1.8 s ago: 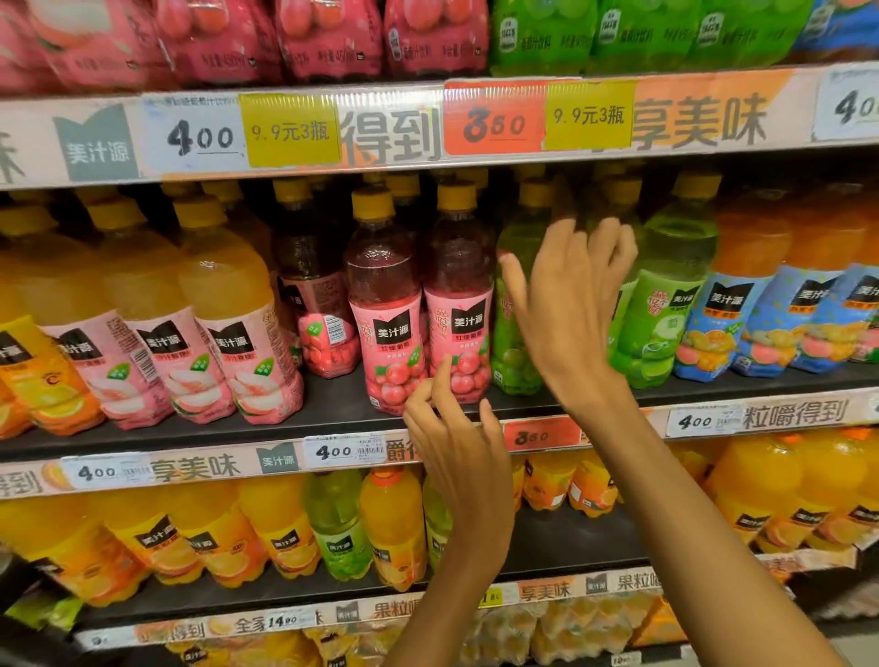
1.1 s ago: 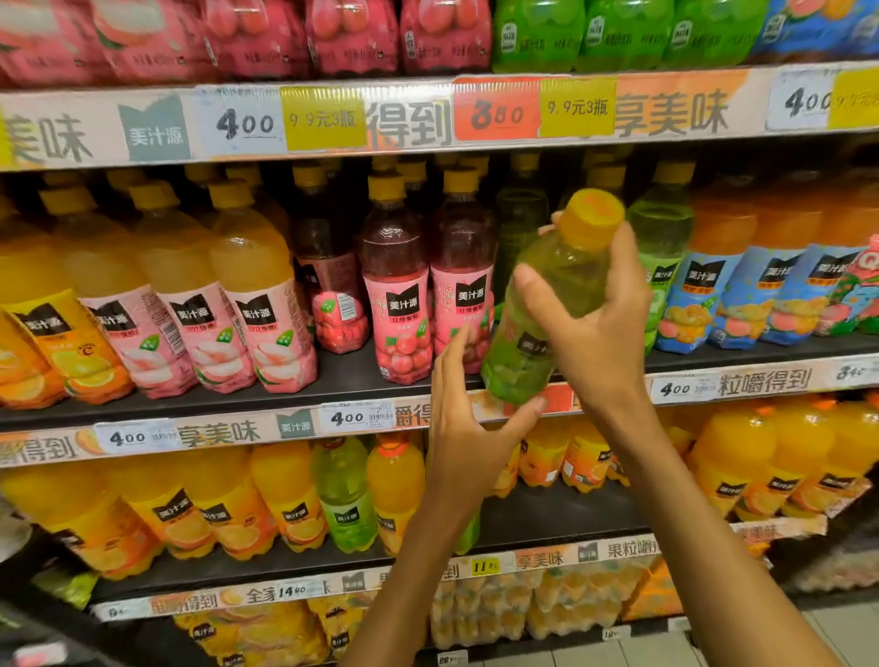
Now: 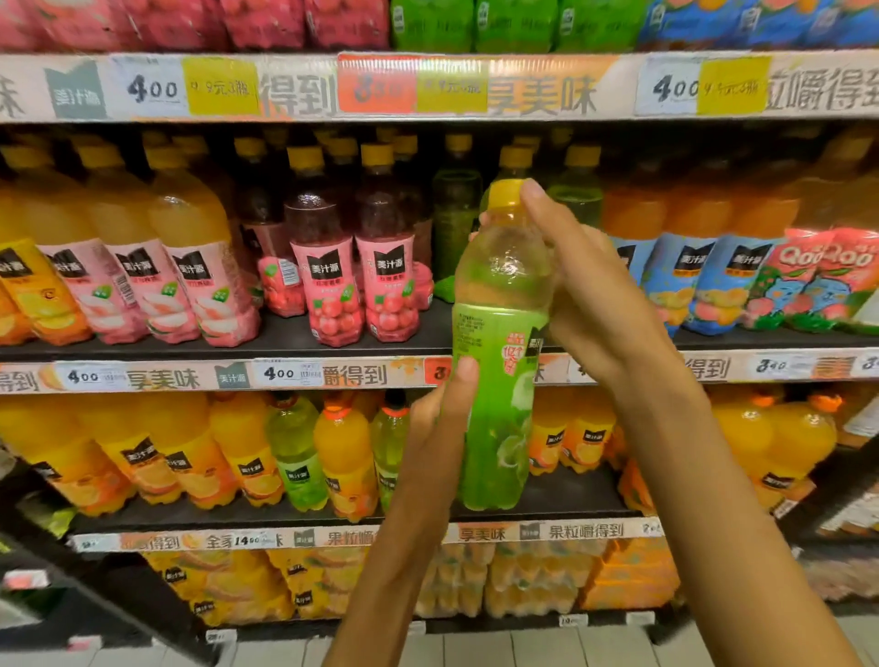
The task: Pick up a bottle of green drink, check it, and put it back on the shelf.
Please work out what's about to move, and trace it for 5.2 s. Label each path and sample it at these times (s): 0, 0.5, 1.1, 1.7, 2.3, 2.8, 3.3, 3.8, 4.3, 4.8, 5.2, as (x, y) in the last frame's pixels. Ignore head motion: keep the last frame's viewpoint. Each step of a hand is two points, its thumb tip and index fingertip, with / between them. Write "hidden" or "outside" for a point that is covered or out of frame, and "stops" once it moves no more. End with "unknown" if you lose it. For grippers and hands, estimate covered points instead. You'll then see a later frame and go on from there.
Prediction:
green drink bottle with yellow cap: (500, 344) (538, 341) (494, 367) (507, 297) (506, 322) (506, 342) (506, 341) (512, 333) (517, 298) (509, 325) (516, 296)
left hand: (481, 358)/(525, 375) (514, 345)/(559, 357) (466, 348)/(527, 373) (516, 381)/(473, 320) (495, 363)/(521, 362) (467, 335)/(543, 373) (471, 318)/(544, 334) (541, 345)/(561, 328) (541, 380)/(503, 319) (522, 346)/(476, 317) (532, 396)/(493, 313)
right hand: (514, 192)/(479, 228) (538, 178)/(504, 230) (463, 237)/(453, 270) (494, 219)/(473, 212) (505, 198)/(477, 211) (494, 213)/(470, 239) (505, 225)/(459, 261) (495, 221)/(450, 261) (517, 214)/(500, 202) (474, 351)/(485, 254) (506, 235)/(491, 203)

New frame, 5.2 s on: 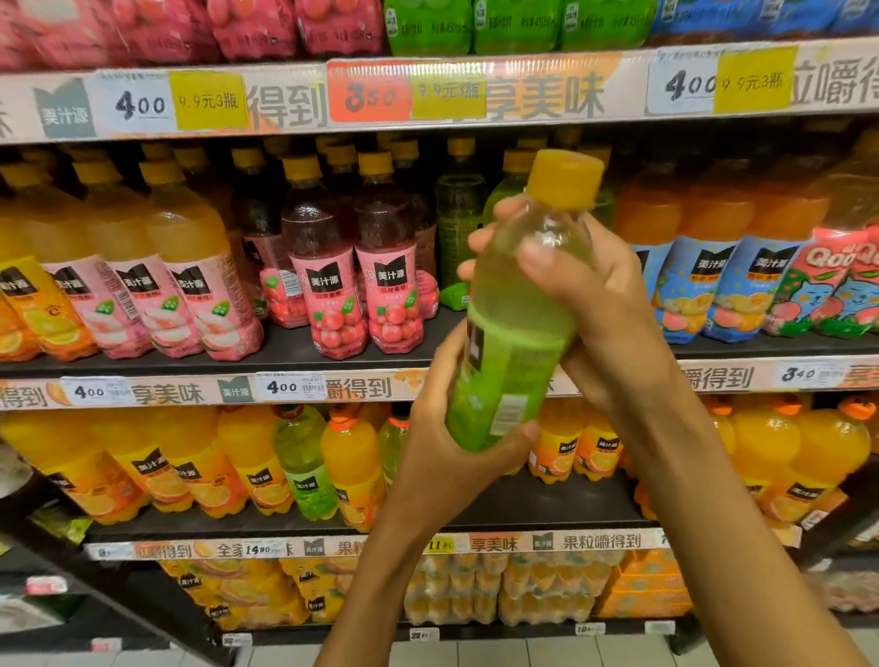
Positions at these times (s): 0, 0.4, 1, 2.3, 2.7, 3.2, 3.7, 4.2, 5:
green drink bottle with yellow cap: (521, 314) (510, 329) (521, 325) (519, 325) (508, 292) (465, 270) (452, 265) (451, 252) (451, 252)
green drink bottle with yellow cap: (508, 227) (508, 227) (508, 227) (508, 227) (508, 227) (508, 227) (508, 227) (508, 227) (510, 263)
left hand: (540, 419)/(498, 330) (488, 365)/(516, 362) (494, 364)/(538, 374) (544, 435)/(526, 365) (534, 401)/(488, 330) (488, 347)/(435, 299) (482, 340)/(427, 315) (466, 336)/(422, 303) (483, 339)/(442, 295)
right hand: (506, 255)/(491, 218) (534, 205)/(483, 207) (522, 193)/(480, 196) (540, 219)/(485, 191) (511, 197)/(490, 186) (461, 212)/(457, 185) (441, 211)/(476, 189) (457, 237)/(474, 203) (469, 243)/(524, 182)

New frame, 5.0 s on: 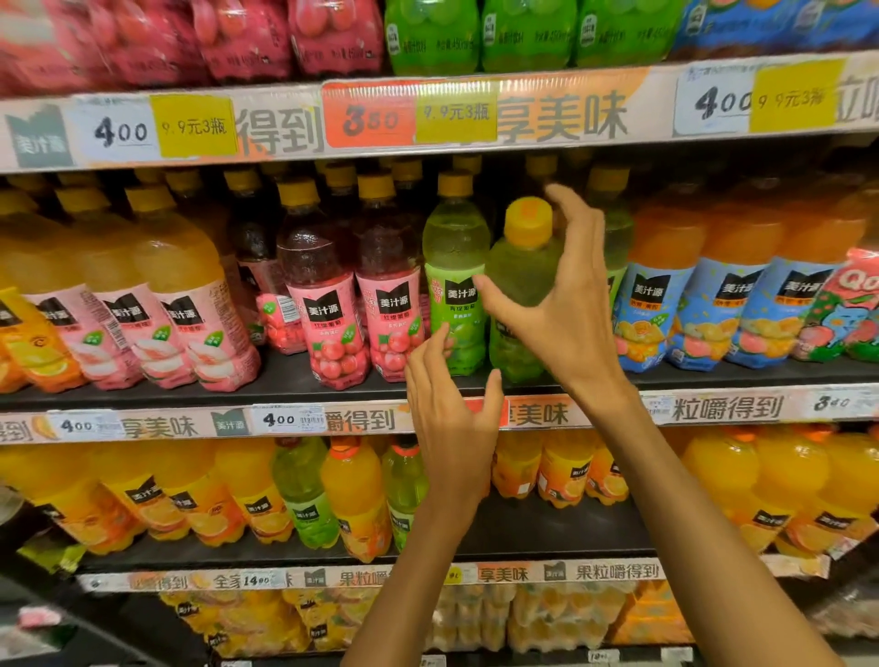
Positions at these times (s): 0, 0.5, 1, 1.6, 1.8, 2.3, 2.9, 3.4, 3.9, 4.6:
green drink bottle with yellow cap: (523, 296) (558, 355) (532, 398) (538, 409) (546, 419) (545, 406) (566, 447) (538, 380) (543, 414) (545, 401)
left hand: (493, 370)/(448, 324) (594, 457)/(570, 408) (541, 440)/(557, 419) (514, 406)/(561, 424) (499, 417)/(581, 456) (547, 437)/(581, 440) (611, 502)/(622, 433) (579, 492)/(555, 429) (578, 471)/(522, 385) (536, 424)/(566, 421)
right hand: (477, 271)/(536, 206) (582, 221)/(539, 236) (552, 250)/(503, 276) (539, 253)/(511, 294) (563, 247)/(500, 281) (566, 234)/(508, 269) (523, 304)/(508, 343) (532, 281)/(510, 276) (522, 499)/(497, 360) (584, 234)/(523, 253)

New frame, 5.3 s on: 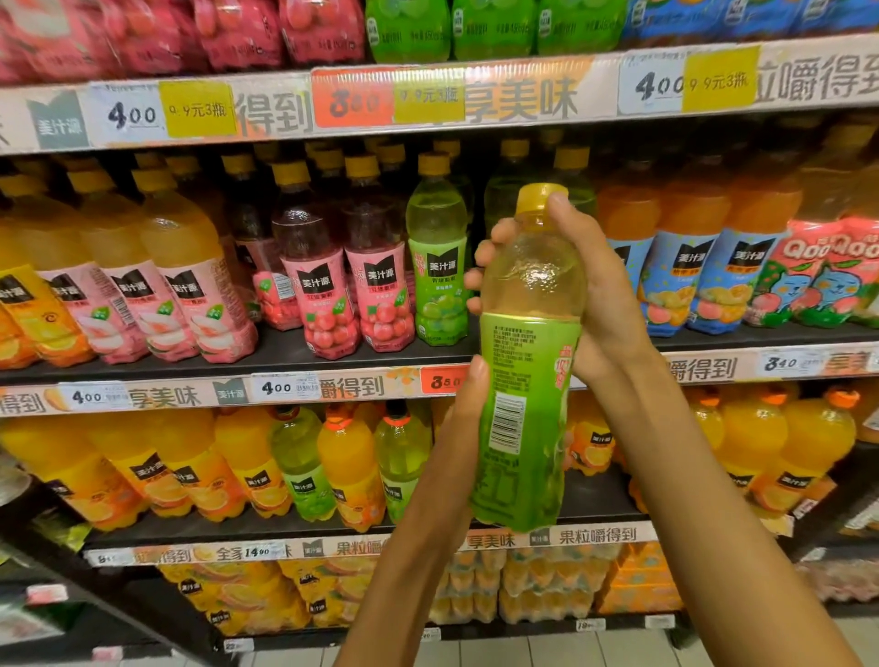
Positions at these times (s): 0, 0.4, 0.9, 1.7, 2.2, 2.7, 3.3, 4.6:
green drink bottle with yellow cap: (529, 360) (513, 351) (516, 350) (514, 382) (502, 333) (505, 323) (523, 369) (522, 360)
left hand: (495, 357)/(558, 395) (488, 339)/(533, 356) (501, 342)/(537, 355) (519, 378)/(543, 375) (533, 407)/(523, 365) (544, 396)/(489, 330) (542, 438)/(511, 386) (476, 365)/(563, 411)
right hand: (533, 201)/(486, 240) (503, 207)/(474, 245) (502, 209)/(483, 248) (483, 277)/(469, 312) (514, 216)/(472, 223) (463, 323)/(475, 253) (497, 379)/(469, 333) (527, 191)/(498, 233)

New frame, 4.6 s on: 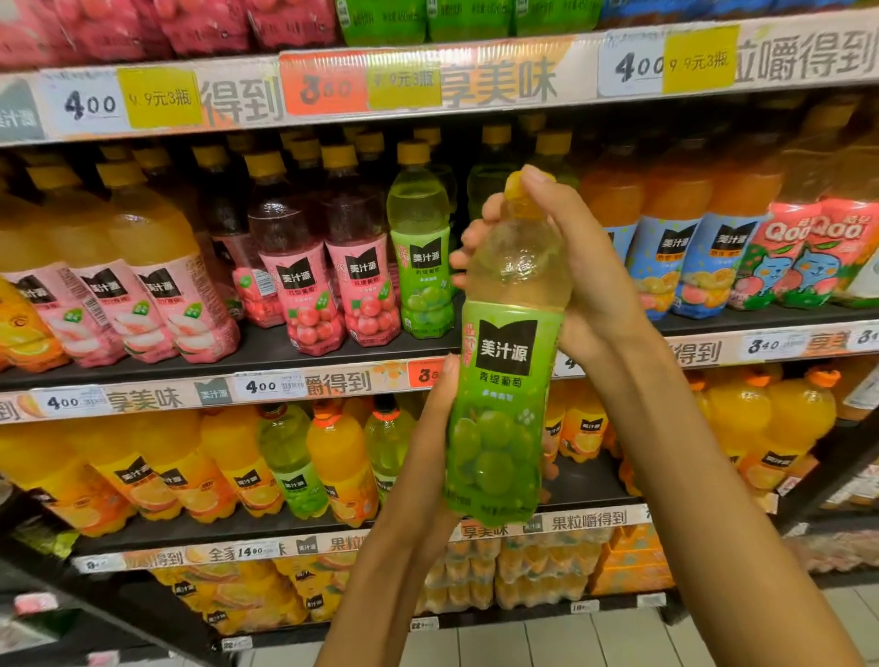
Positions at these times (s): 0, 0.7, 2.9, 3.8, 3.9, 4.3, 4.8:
green drink bottle with yellow cap: (507, 351) (505, 376) (522, 325) (510, 340) (517, 342) (505, 325) (509, 334)
left hand: (460, 357)/(550, 401) (471, 363)/(561, 405) (535, 405)/(517, 349) (490, 398)/(502, 366) (495, 411)/(518, 389) (518, 404)/(513, 373) (485, 379)/(529, 379)
right hand: (507, 177)/(478, 221) (498, 217)/(485, 246) (535, 210)/(497, 201) (529, 174)/(488, 210) (539, 167)/(490, 206) (535, 159)/(479, 201) (514, 173)/(473, 214)

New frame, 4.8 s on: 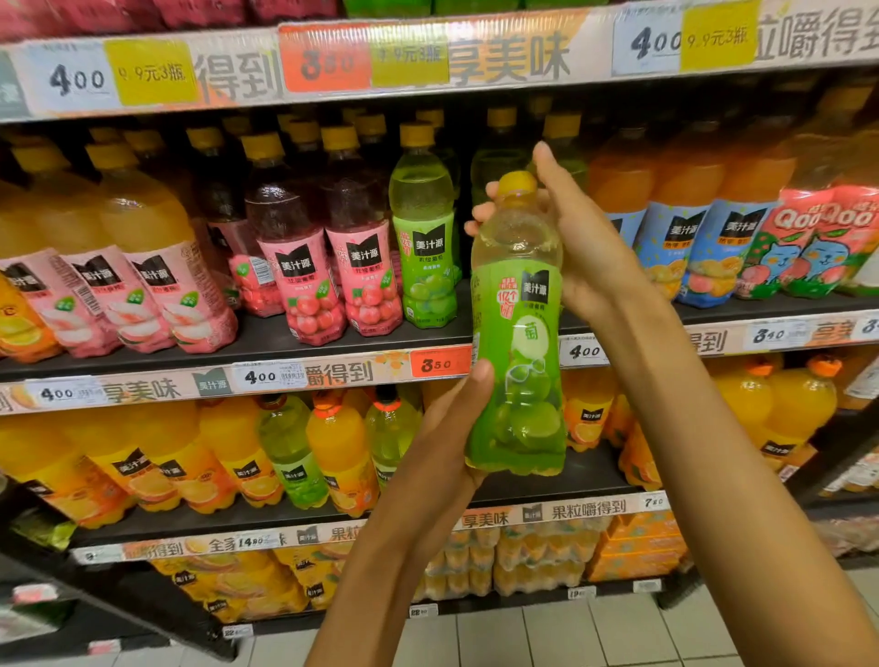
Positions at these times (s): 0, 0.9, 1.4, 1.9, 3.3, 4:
green drink bottle with yellow cap: (518, 323) (525, 314) (601, 299) (543, 326) (488, 239) (486, 223)
left hand: (495, 369)/(538, 369) (549, 411)/(508, 347) (605, 435)/(564, 330) (547, 418)/(548, 366) (510, 311)/(455, 273) (501, 302)/(456, 275)
right hand: (524, 156)/(480, 199) (526, 151)/(497, 168) unknown

